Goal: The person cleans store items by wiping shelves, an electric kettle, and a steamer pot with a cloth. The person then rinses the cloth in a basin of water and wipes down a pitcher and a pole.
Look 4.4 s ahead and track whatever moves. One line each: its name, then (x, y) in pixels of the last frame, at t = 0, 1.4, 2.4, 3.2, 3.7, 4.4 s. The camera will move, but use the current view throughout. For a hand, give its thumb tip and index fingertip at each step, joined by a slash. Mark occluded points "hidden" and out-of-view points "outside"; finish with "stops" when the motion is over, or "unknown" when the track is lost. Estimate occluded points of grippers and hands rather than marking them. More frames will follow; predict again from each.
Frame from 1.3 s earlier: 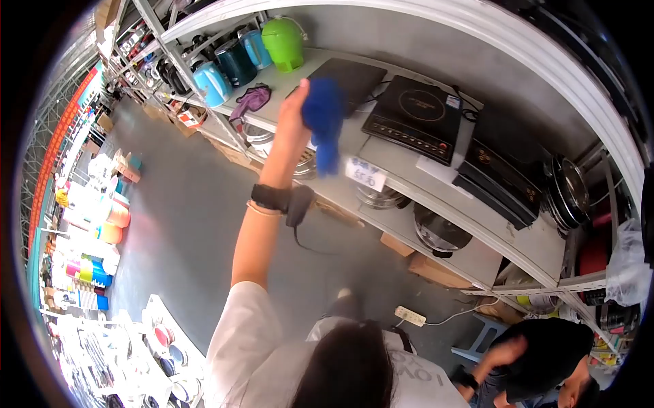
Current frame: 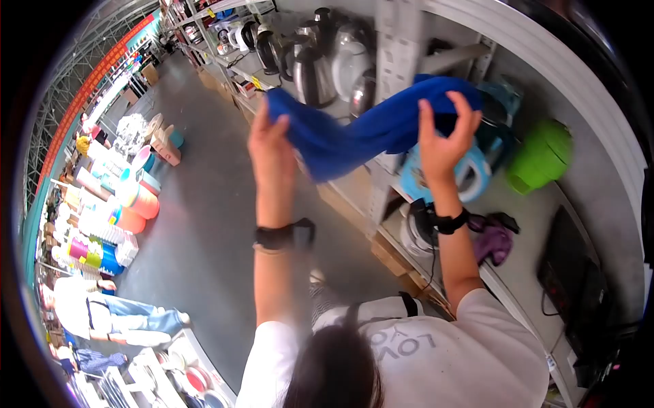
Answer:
blue cloth: (358, 135) (233, 5) (240, 2) (223, 11) (226, 12) (234, 16)
left hand: (286, 116)/(273, 93) (231, 28)/(232, 19) (236, 38)/(240, 27) (214, 40)/(216, 33) (222, 41)/(224, 32) (221, 42)/(223, 36)
right hand: (422, 101)/(446, 92) (236, 1)/outside (232, 4)/outside (215, 12)/(216, 7) (219, 12)/(217, 6) (235, 12)/(241, 4)

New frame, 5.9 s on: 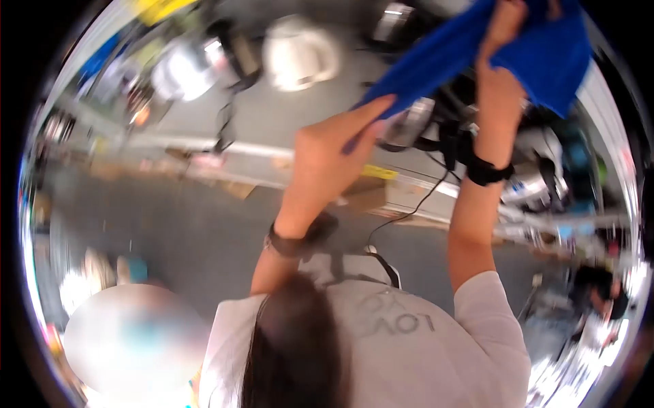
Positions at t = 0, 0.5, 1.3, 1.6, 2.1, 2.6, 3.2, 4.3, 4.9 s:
blue cloth: (501, 51) (280, 194) (253, 378) (217, 394) (131, 325) (97, 245) (84, 194) (86, 110) (86, 114)
left hand: (377, 126)/(386, 102) (265, 267)/(261, 261) (256, 382)/(256, 383) (226, 402)/(229, 402) (138, 327)/(143, 322) (87, 245)/(94, 240) (79, 192)/(82, 187) (85, 118)/(87, 107) (86, 120)/(86, 108)
right hand: outside (273, 182)/(289, 145) (238, 377)/(232, 374) (196, 380)/(194, 381) (120, 319)/(119, 318) (99, 236)/(105, 245) (85, 189)/(88, 185) (86, 113)/(87, 106) (87, 120)/(85, 113)

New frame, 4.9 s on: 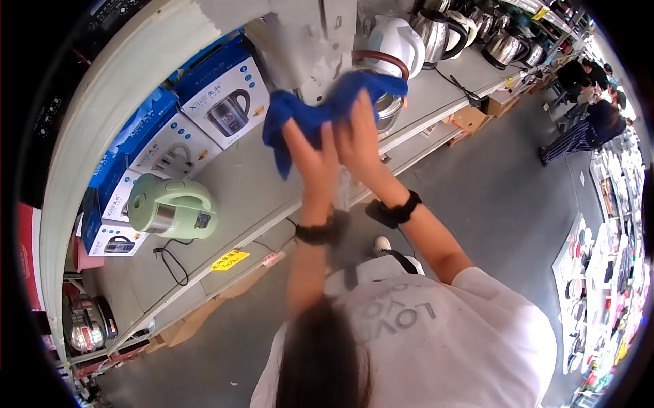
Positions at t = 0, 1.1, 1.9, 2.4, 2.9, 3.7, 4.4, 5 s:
blue cloth: (327, 108) (282, 201) (263, 219) (270, 204) (266, 199) (165, 214) (162, 230) (178, 212)
pale green electric kettle: (172, 208) (172, 208) (172, 208) (171, 208) (169, 216) (166, 216) (155, 226) (158, 220)
left hand: (330, 124)/(284, 112) (297, 240)/(302, 243) (252, 264)/(245, 260) (190, 168)/(195, 173) (174, 239)/(182, 244) (176, 246)/(182, 255) (171, 249)/(176, 254) (174, 254)/(185, 255)
right hand: (340, 119)/(349, 91) (260, 208)/(253, 191) (247, 220)/(236, 207) (254, 218)/(242, 207) (245, 195)/(240, 175) (131, 210)/(133, 197) (125, 217)/(126, 206) (147, 171)/(154, 166)

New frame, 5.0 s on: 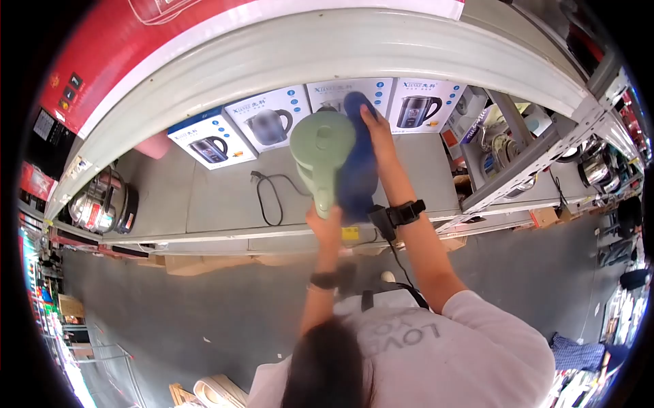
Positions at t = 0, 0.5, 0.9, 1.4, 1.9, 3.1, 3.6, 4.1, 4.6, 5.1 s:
blue cloth: (359, 163) (391, 169) (406, 142) (356, 210) (345, 188) (442, 170) (380, 195) (410, 206) (441, 208) (240, 258)
pale green electric kettle: (325, 155) (330, 156) (330, 150) (340, 159) (337, 145) (331, 151) (322, 154) (334, 153) (332, 159) (332, 159)
left hand: (331, 199)/(332, 207) (380, 179)/(373, 176) (345, 190)/(344, 182) (331, 121)/(331, 105) (323, 120)/(319, 106) (314, 110)/(315, 97) (301, 118)/(303, 104) (309, 118)/(298, 98) (264, 310)/(257, 304) (259, 291)/(265, 286)
right hand: (363, 105)/(354, 105) (404, 132)/(395, 134) (410, 127)/(418, 108) (338, 225)/(325, 219) (354, 172)/(340, 152) (422, 178)/(426, 160) (348, 219)/(341, 206) (372, 211)/(374, 197) (420, 209)/(425, 206) (224, 228)/(225, 226)

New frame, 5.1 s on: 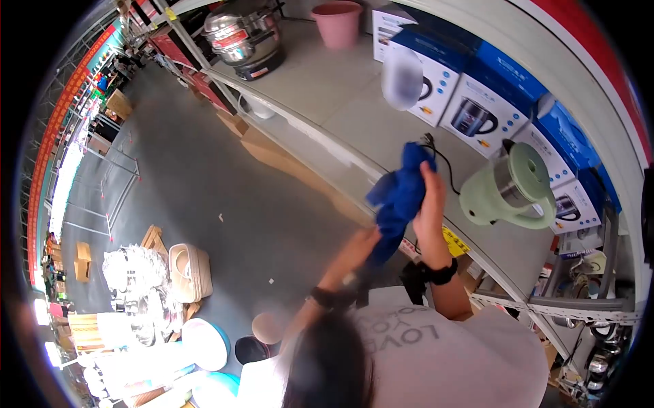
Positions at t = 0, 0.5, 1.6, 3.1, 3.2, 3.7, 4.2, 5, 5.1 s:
blue cloth: (399, 199) (351, 149) (208, 28) (200, 39) (213, 37) (214, 24) (225, 23) (190, 30) (196, 25)
left hand: (383, 238)/(382, 236) (325, 172)/(321, 178) (189, 42)/(190, 40) (207, 19)/(214, 14) (208, 19)/(215, 15) (210, 19)/(217, 14) (210, 18)/(217, 14) (188, 29)/(187, 19) (199, 25)/(198, 16)
right hand: (424, 167)/(415, 163) (358, 130)/(367, 123) (228, 4)/(239, 1) (209, 15)/(214, 11) (222, 5)/outside (207, 15)/(210, 12) outside (195, 14)/(203, 11) (196, 11)/(203, 6)

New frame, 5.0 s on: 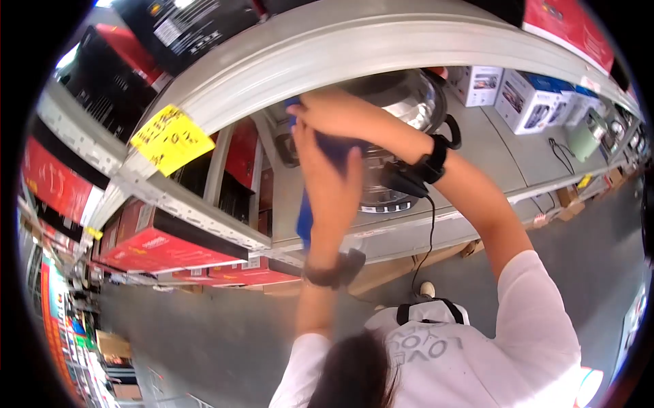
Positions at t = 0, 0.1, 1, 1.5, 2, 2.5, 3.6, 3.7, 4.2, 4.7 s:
blue cloth: (325, 158) (315, 143) (309, 141) (409, 149) (325, 176) (404, 193) (418, 231) (415, 213) (394, 228) (449, 182)
left hand: (349, 148)/(310, 121) (323, 139)/(290, 118) (318, 83)/(311, 72) (390, 140)/(416, 113) (331, 175)/(311, 161) (370, 210)/(345, 190) (415, 248)/(423, 238) (383, 234)/(384, 222) (364, 249)/(361, 240) (439, 236)/(432, 232)
right hand: (290, 110)/(299, 101) (299, 97)/(303, 85) (399, 89)/(405, 87) (396, 76)/(406, 61) (392, 203)/(401, 163) (463, 166)/(462, 156) (434, 216)/(428, 205) (441, 188)/(446, 174) (413, 228)/(416, 219) (434, 179)/(435, 166)

